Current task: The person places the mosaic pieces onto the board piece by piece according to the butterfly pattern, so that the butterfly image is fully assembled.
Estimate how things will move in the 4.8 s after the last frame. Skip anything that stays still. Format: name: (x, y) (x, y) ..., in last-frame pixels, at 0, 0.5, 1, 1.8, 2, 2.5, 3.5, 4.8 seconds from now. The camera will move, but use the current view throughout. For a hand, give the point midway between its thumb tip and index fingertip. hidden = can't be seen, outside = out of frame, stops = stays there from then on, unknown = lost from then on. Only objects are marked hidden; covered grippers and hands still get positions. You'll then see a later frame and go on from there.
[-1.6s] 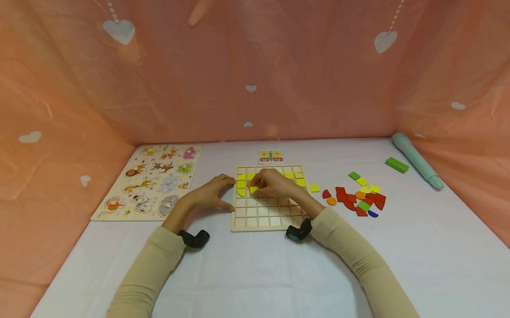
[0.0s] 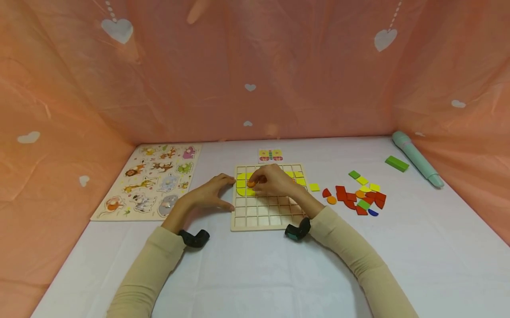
yellow square tile: (315, 187) (315, 187) (313, 186) (304, 178) (284, 174) (260, 189) stops
right hand: (249, 186) (293, 175) (308, 185) (298, 178) (280, 174) (256, 190) (255, 193) (347, 172)

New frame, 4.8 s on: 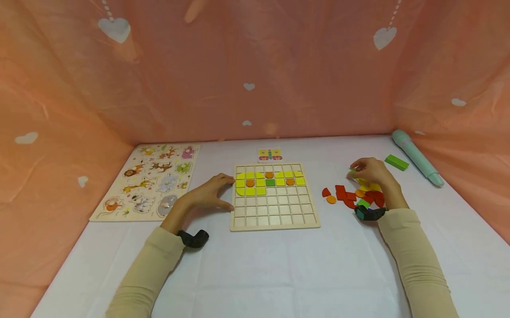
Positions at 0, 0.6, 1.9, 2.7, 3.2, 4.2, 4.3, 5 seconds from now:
green square tile: (352, 173) (343, 167) (270, 190) stops
right hand: (347, 171) (339, 168) (265, 192) (265, 189) (299, 175) (362, 184) (364, 183) (356, 178)

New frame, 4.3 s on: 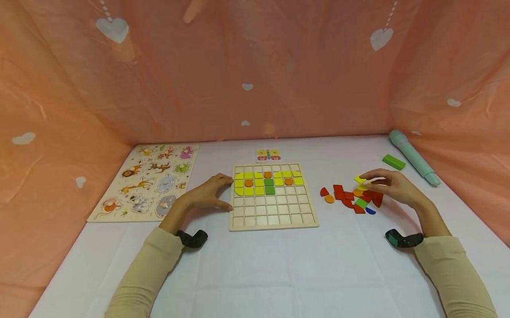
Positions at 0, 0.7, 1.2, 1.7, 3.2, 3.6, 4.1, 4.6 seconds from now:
yellow square tile: (359, 179) (359, 177) (319, 163) (282, 186) stops
yellow square tile: (372, 186) (372, 186) (372, 186) (372, 186) (372, 186) (372, 186) (372, 184) (332, 165)
right hand: (361, 182) (354, 177) (314, 164) (276, 187) (361, 171) (370, 186) (367, 186) (328, 169)

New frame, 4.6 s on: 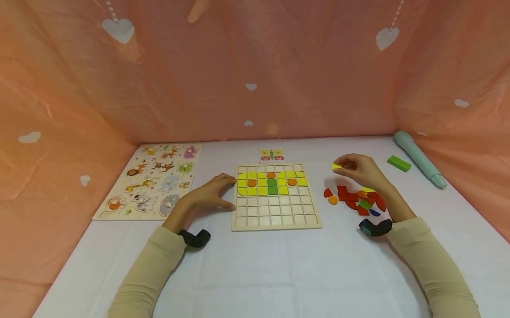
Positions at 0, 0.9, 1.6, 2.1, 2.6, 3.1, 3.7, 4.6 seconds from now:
yellow square tile: (336, 166) (293, 189) stops
yellow quarter-circle tile: (367, 189) (367, 189) (367, 189) (367, 189) (364, 183) (361, 181) (311, 182) (302, 190)
right hand: (332, 169) (289, 190) (311, 176) (360, 184) (360, 185) (355, 182) (308, 184) (298, 190)

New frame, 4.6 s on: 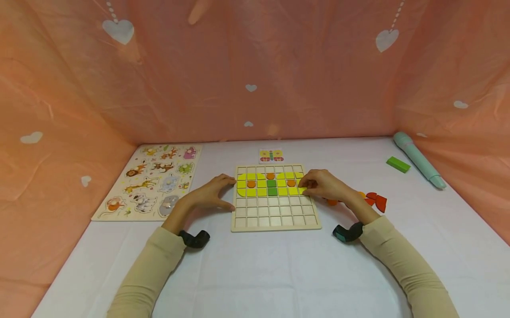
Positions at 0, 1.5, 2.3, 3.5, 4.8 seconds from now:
red quarter-circle tile: hidden (326, 193) (257, 188) (240, 203) (242, 203)
right hand: (298, 191) (323, 194) (255, 190) (236, 204) (325, 182)

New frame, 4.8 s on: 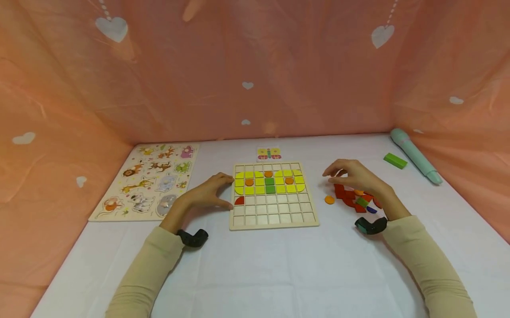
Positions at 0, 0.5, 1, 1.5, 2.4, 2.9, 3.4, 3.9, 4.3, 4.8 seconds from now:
red square tile: (339, 187) (339, 185) (329, 177) (278, 173) (249, 200) stops
red square tile: (350, 194) (350, 194) (350, 194) (350, 194) (350, 194) (350, 194) (350, 194) (350, 194) (348, 194) (337, 179)
right hand: (323, 179) (332, 186) (323, 181) (272, 176) (243, 202) (244, 200) (269, 184) (336, 189) (346, 194) (333, 182)

